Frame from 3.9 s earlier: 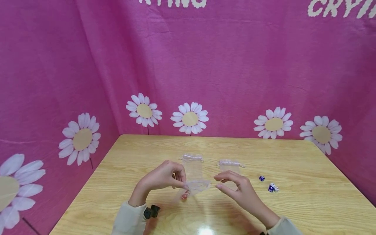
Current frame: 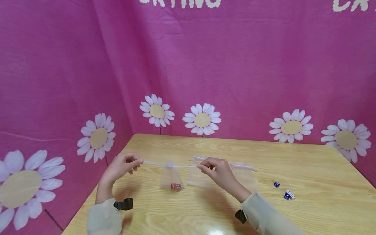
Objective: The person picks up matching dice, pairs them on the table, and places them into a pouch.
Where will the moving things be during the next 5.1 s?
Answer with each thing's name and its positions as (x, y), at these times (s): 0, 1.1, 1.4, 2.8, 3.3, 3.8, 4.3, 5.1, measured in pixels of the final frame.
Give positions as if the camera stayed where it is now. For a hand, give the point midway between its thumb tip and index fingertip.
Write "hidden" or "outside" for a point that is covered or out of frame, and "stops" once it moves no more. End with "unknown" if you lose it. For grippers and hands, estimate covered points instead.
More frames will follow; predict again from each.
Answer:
sheer drawstring pouch: (171, 178) (175, 170) stops
blue die: (277, 184) (277, 184) (277, 184) (277, 184) (277, 184) (277, 183) (277, 183) (284, 178)
left hand: (147, 161) (159, 153) (159, 153) (207, 168) (209, 177) unknown
right hand: (201, 165) (197, 160) (197, 160) (254, 164) (273, 167) (276, 181) (275, 182) (283, 175)

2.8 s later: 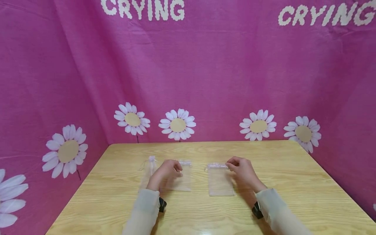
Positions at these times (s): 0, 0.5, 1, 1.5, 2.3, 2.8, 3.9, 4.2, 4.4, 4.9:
blue die: (248, 179) (248, 179) (247, 178) (247, 178) (251, 172) (243, 177) (206, 184) (200, 199) (199, 208) (200, 215)
left hand: (184, 171) (186, 179) unknown
right hand: (227, 162) (244, 164) (247, 176) (246, 177) (250, 170) (243, 174) (206, 182) (200, 197) (199, 207) (199, 214)

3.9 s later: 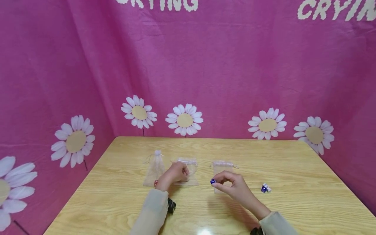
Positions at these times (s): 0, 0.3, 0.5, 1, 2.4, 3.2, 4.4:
blue die: (213, 181) (206, 196) (204, 205) (204, 212) stops
blue die: (264, 190) (264, 190) (264, 190) (264, 190) (263, 189) (264, 188) (271, 182)
right hand: (213, 180) (206, 195) (205, 204) (205, 211) (261, 184) (261, 187) (271, 180)

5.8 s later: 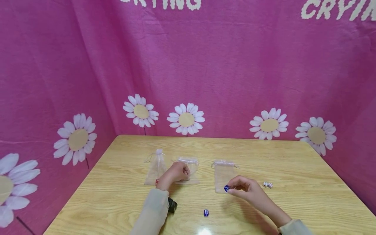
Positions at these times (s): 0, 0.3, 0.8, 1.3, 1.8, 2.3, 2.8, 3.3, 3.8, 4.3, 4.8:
sheer drawstring pouch: (190, 172) (190, 172) (190, 172) (190, 172) (190, 172) (191, 170) (192, 169) (195, 170) (199, 174) (199, 175) (198, 177)
blue die: (227, 188) (222, 191) (214, 206) (215, 212) stops
left hand: (191, 174) (191, 174) (190, 174) (191, 174) (191, 174) (190, 173) (193, 171) (195, 175) (198, 178) (198, 181) (196, 182)
right hand: (229, 185) (224, 188) (216, 203) (215, 210) (216, 206) (219, 196) (219, 189) (216, 181) (210, 170) (204, 169) (203, 172)

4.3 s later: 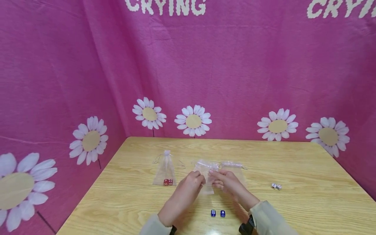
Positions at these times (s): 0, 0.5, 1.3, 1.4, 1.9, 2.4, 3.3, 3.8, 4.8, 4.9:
sheer drawstring pouch: (206, 176) (204, 177) (202, 176) (202, 177) (202, 181) (200, 182) (203, 184) stops
left hand: (204, 181) (203, 182) (192, 159) (193, 161) (197, 171) (196, 173) (198, 178) stops
right hand: (211, 170) (209, 173) (211, 172) (210, 174) (209, 176) (213, 175) (212, 179) (225, 175) (221, 209) (221, 210)

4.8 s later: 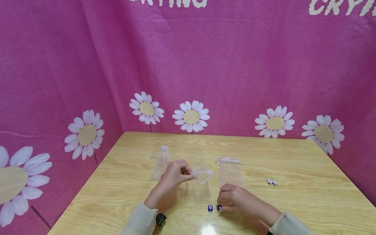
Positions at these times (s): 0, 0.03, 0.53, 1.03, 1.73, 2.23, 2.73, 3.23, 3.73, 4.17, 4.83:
blue die: (210, 208) (210, 208) (210, 208) (210, 208) (210, 208) (210, 208) (210, 208) (210, 208) (210, 208) (210, 208) (217, 189)
blue die: (219, 208) (219, 208) (219, 207) (231, 184) (213, 178) (208, 176) hidden hidden hidden hidden hidden
right hand: (218, 204) (219, 205) (219, 204) (232, 182) (215, 176) (208, 173) (210, 174) (221, 176) (212, 196) (210, 206) (217, 188)

